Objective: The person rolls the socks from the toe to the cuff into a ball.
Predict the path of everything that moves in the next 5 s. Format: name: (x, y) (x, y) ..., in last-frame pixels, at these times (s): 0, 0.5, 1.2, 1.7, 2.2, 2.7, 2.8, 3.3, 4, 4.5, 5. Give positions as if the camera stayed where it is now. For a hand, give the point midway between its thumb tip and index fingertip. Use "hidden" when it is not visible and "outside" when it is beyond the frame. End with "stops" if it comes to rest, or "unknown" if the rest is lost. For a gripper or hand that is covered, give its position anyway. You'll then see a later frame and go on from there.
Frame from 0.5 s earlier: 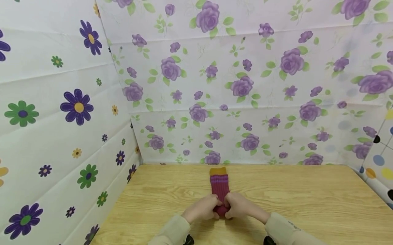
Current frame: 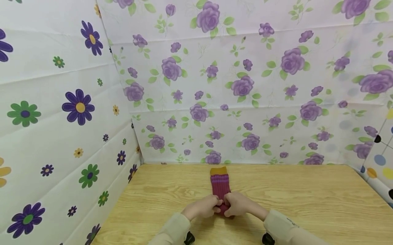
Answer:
left hand: (217, 207) (218, 205) (218, 203) (218, 203) (219, 202) (219, 200) (219, 199) (215, 200) (221, 204) (221, 202) (220, 200)
right hand: (225, 208) (224, 207) (224, 207) (222, 206) (223, 205) (227, 204) stops

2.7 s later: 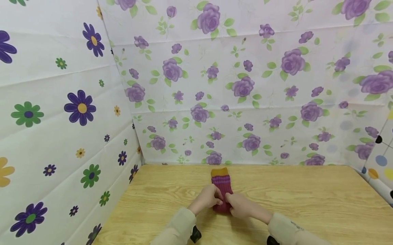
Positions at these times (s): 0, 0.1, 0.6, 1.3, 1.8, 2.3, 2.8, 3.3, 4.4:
right hand: (227, 204) (228, 204) (227, 201) (229, 203) (229, 202) (228, 204) (228, 203) (227, 201) (228, 196)

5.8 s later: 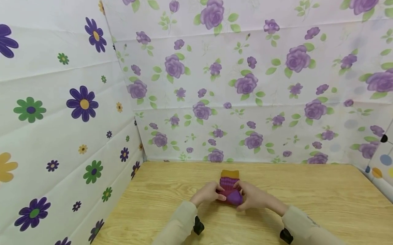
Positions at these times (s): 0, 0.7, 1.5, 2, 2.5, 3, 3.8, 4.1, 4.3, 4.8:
left hand: (223, 193) (223, 192) (222, 191) (223, 189) (222, 187) (222, 186) (225, 186) (228, 187) (231, 191) (230, 188)
right hand: (231, 196) (230, 195) (231, 189) (232, 185) (232, 182) (229, 188) stops

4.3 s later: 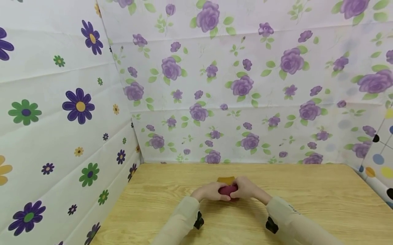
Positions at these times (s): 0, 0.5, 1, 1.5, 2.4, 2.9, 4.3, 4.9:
maroon socks with mustard cuffs: (228, 189) (228, 188) (227, 187) (227, 187) (226, 184) (226, 186) (225, 185) (230, 178)
left hand: (228, 192) (228, 188) (222, 185) (220, 182) (221, 176) (225, 186) (223, 185) (228, 176)
right hand: (228, 191) (229, 189) (229, 184) (230, 180) (228, 184) (229, 186) (226, 186) (227, 181)

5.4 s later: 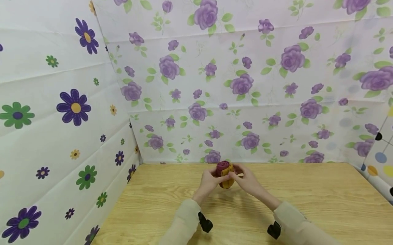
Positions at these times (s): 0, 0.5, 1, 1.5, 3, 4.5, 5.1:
maroon socks with mustard cuffs: (225, 174) (227, 175) (229, 177) (229, 177) (233, 190) (225, 169) (228, 166)
left hand: (226, 171) (227, 172) (227, 172) (228, 175) (228, 187) (219, 164) (222, 160)
right hand: (226, 167) (229, 169) (229, 171) (229, 175) (229, 181) (235, 169) (234, 171)

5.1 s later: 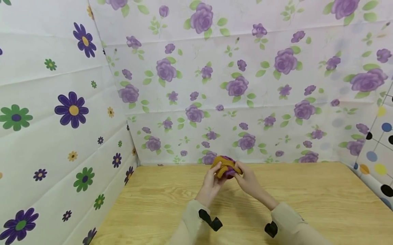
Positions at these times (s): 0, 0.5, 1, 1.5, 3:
left hand: (218, 160) (221, 161) (226, 171) (221, 169) (222, 171)
right hand: (231, 171) (236, 167) (237, 170) (226, 170) (225, 178)

